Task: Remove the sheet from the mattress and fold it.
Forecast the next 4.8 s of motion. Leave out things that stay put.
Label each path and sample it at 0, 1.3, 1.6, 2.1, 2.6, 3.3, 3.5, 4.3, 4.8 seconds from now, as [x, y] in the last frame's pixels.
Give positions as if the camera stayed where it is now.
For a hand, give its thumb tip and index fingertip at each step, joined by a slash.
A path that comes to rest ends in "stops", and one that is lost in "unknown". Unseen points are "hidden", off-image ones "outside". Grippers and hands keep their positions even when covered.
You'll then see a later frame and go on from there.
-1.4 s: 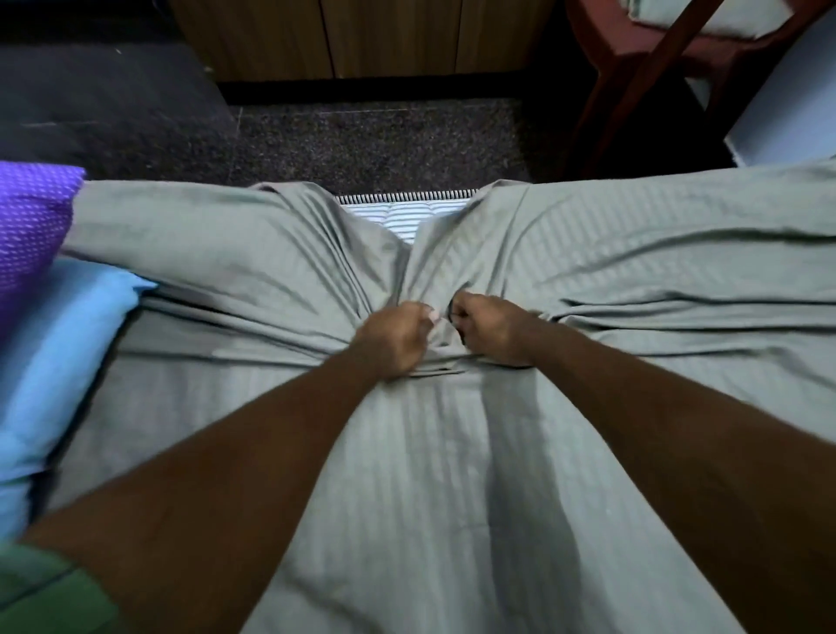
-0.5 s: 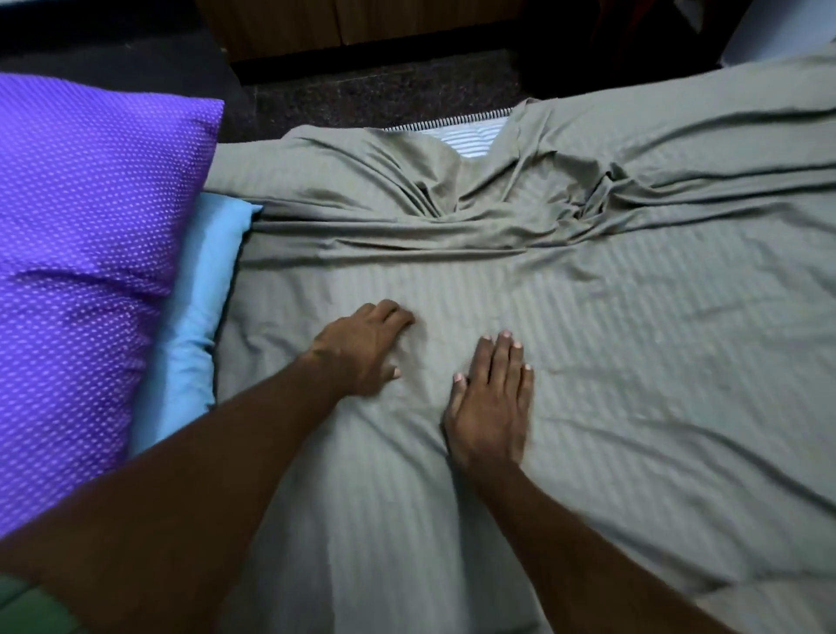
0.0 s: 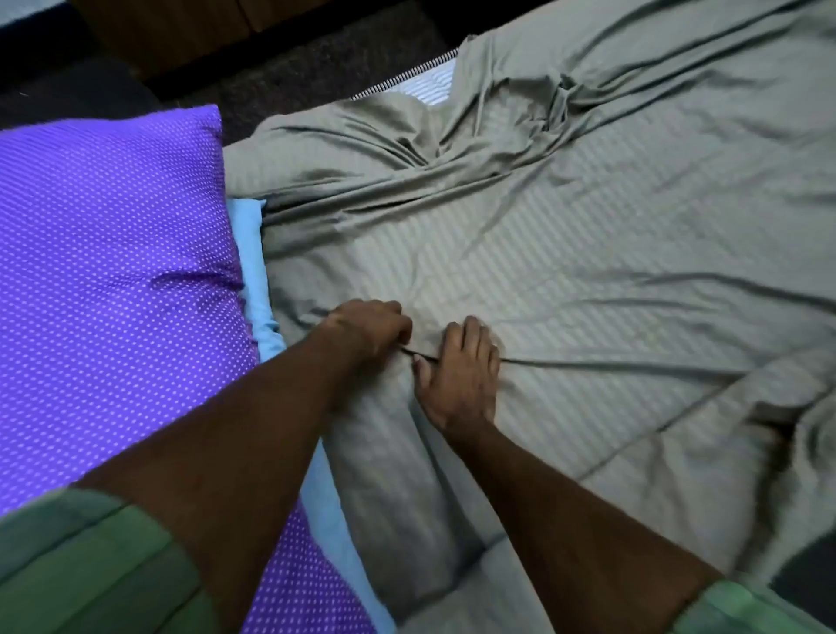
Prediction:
grey-beige striped bed sheet: [536, 301] [526, 371] [525, 364] [534, 354] [529, 341] [513, 348] [510, 350] [495, 354] [492, 356]
left hand: [384, 355]/[405, 335] [357, 392]/[353, 373] [356, 384]/[371, 370] [377, 376]/[381, 368] [355, 356]/[391, 336] [364, 358]/[392, 344] [381, 355]/[386, 348] [372, 354]/[388, 342] [381, 352]/[387, 345]
right hand: [418, 358]/[452, 330] [384, 445]/[391, 431] [382, 403]/[376, 432] [410, 424]/[408, 424] [409, 443]/[421, 431] [391, 452]/[410, 448] [416, 432]/[418, 433] [428, 431]/[428, 427] [424, 431]/[424, 424]

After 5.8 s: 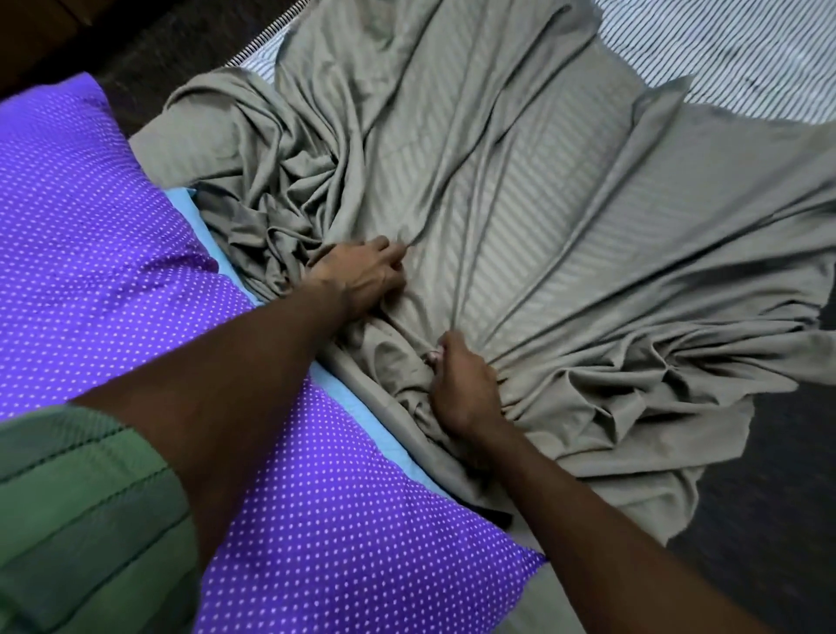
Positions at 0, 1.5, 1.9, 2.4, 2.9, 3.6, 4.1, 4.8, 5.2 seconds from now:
grey-beige striped bed sheet: [483, 261] [454, 286] [452, 285] [426, 320] [428, 342] [398, 330] [391, 249] [341, 306] [338, 329]
left hand: [387, 287]/[400, 280] [383, 301]/[386, 288] [399, 310]/[412, 304] [386, 274]/[384, 264] [612, 378]/[595, 351] [552, 469]/[529, 459] [465, 285]/[467, 276] [273, 178]/[241, 137] [236, 166]/[197, 133]
right hand: [443, 357]/[443, 356] [458, 361]/[455, 347] [430, 350]/[439, 337] [440, 354]/[443, 356] [626, 357]/[637, 362] [549, 524]/[561, 528] [478, 295]/[470, 294] [276, 182]/[284, 168] [259, 220]/[256, 208]

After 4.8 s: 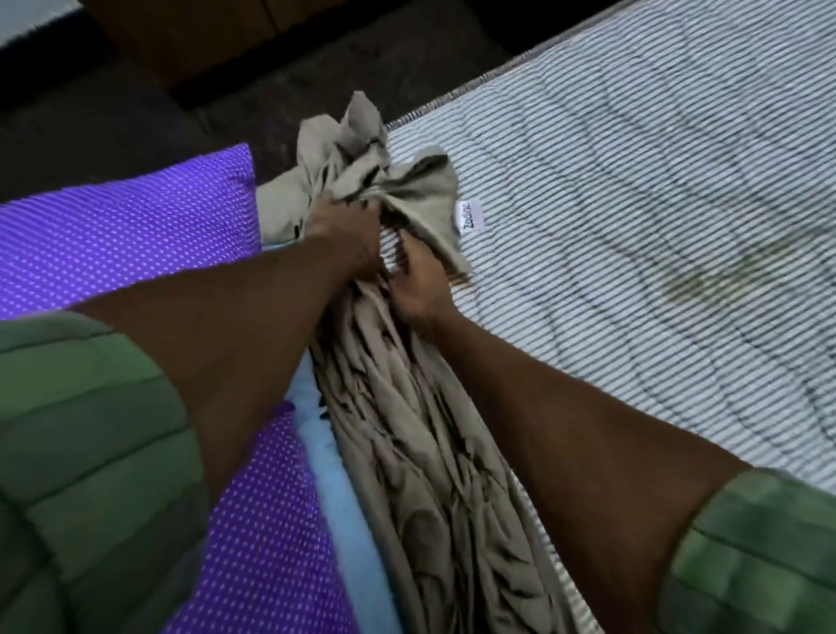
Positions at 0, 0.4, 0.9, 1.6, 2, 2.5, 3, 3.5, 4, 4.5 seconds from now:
grey-beige striped bed sheet: [405, 405] [393, 433] [420, 586] [382, 436] [382, 436] [382, 436] [382, 436] [382, 436] [232, 598] [260, 580]
purple dotted pillow: [157, 248] [157, 248] [157, 248] [214, 548] [180, 574] outside [781, 318] [750, 309] outside outside
light blue pillow: [333, 484] [333, 484] [333, 484] outside [39, 619] [325, 563] [642, 500] [530, 318] [497, 531] [497, 531]
left hand: [386, 257]/[370, 206] [354, 239]/[330, 195] [327, 328]/[334, 286] outside/[59, 545] outside/[51, 553] unknown
right hand: [386, 269]/[400, 249] [356, 303]/[358, 283] [282, 370]/[306, 346] [138, 567]/[202, 496] [130, 569]/[243, 476] unknown

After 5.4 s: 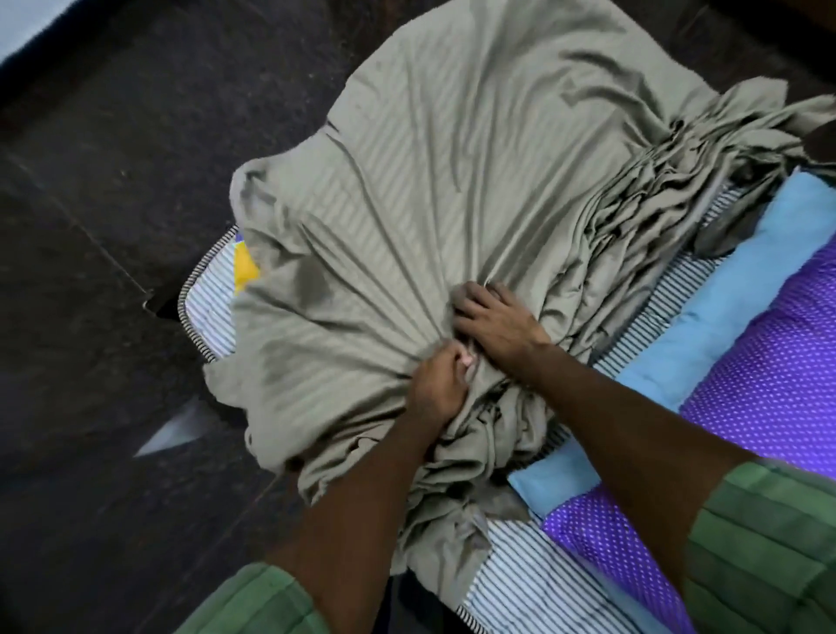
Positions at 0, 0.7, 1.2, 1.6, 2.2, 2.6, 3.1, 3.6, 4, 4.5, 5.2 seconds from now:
grey-beige striped bed sheet: [457, 255] [487, 272] [500, 254] [510, 266] [495, 267] [490, 300] [492, 298] [480, 320] [504, 291] [504, 320] [489, 332]
left hand: [461, 358]/[461, 364] [468, 344]/[458, 326] [512, 324]/[515, 323] [479, 307]/[440, 280] [426, 311]/[407, 277] [344, 310]/[345, 295] [354, 347]/[358, 324] [305, 308]/[304, 285] [303, 337]/[315, 330] [290, 330]/[298, 327] [291, 405]/[313, 377]
right hand: [473, 330]/[464, 324] [536, 296]/[527, 269] [532, 292]/[517, 258] [544, 265]/[517, 233] [519, 297]/[546, 269] [312, 442]/[359, 394] [424, 324]/[427, 302] [320, 414]/[368, 365] [441, 318]/[459, 308] [357, 358]/[392, 324] [342, 443]/[348, 431]

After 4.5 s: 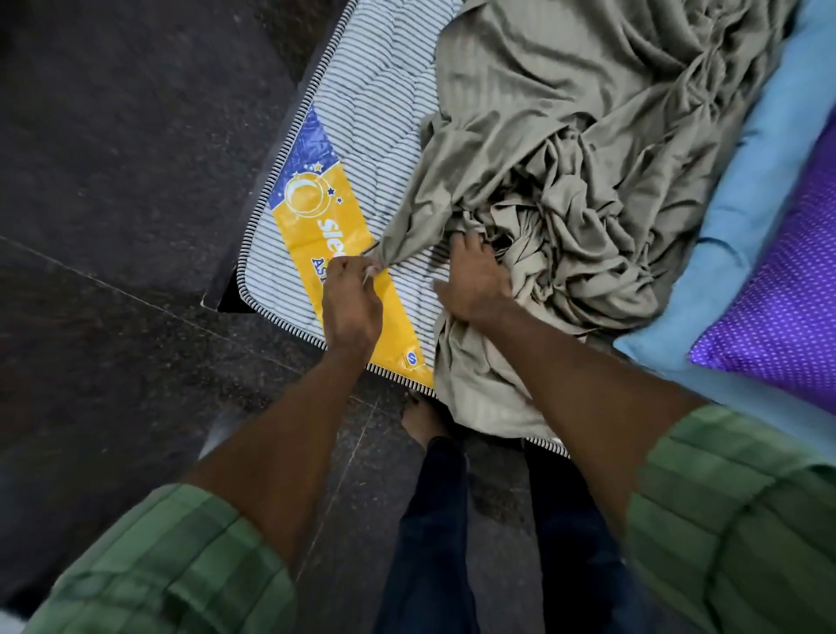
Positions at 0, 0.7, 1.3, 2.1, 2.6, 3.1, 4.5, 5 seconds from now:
grey-beige striped bed sheet: [575, 196] [571, 210] outside hidden hidden hidden hidden hidden
left hand: [368, 275]/[373, 270] [400, 343]/[409, 311] [436, 210]/[426, 289] unknown
right hand: [436, 284]/[458, 241] [454, 364]/[454, 352] [625, 313]/[721, 165] outside outside unknown

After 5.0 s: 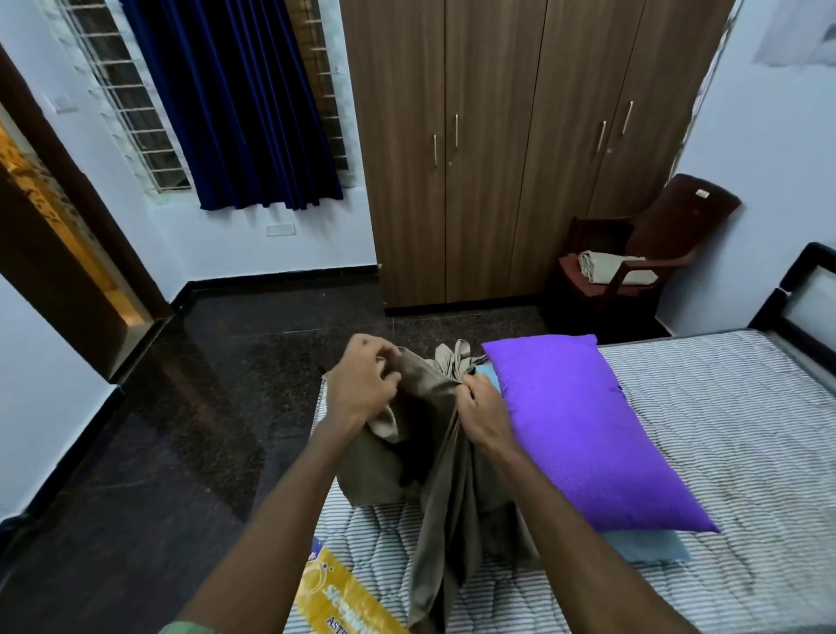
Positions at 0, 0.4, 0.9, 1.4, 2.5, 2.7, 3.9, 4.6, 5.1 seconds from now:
grey-beige striped bed sheet: [428, 451] [439, 465] [437, 447] [451, 475] [438, 467] [437, 475] [448, 480] [438, 463] [445, 482]
left hand: [396, 376]/[396, 357] [431, 385]/[441, 374] [371, 329]/[377, 327] [444, 385]/[457, 377] [391, 350]/[412, 336] [409, 377]/[413, 342] [458, 417]/[465, 394] [391, 369]/[395, 392] [457, 433]/[468, 394]
right hand: [461, 389]/[462, 403] [445, 375]/[448, 391] [495, 405]/[491, 409] [474, 404]/[475, 417] [492, 457]/[498, 455] [490, 437]/[496, 451] [480, 410]/[485, 414] [517, 437]/[518, 423] [477, 426]/[459, 419]

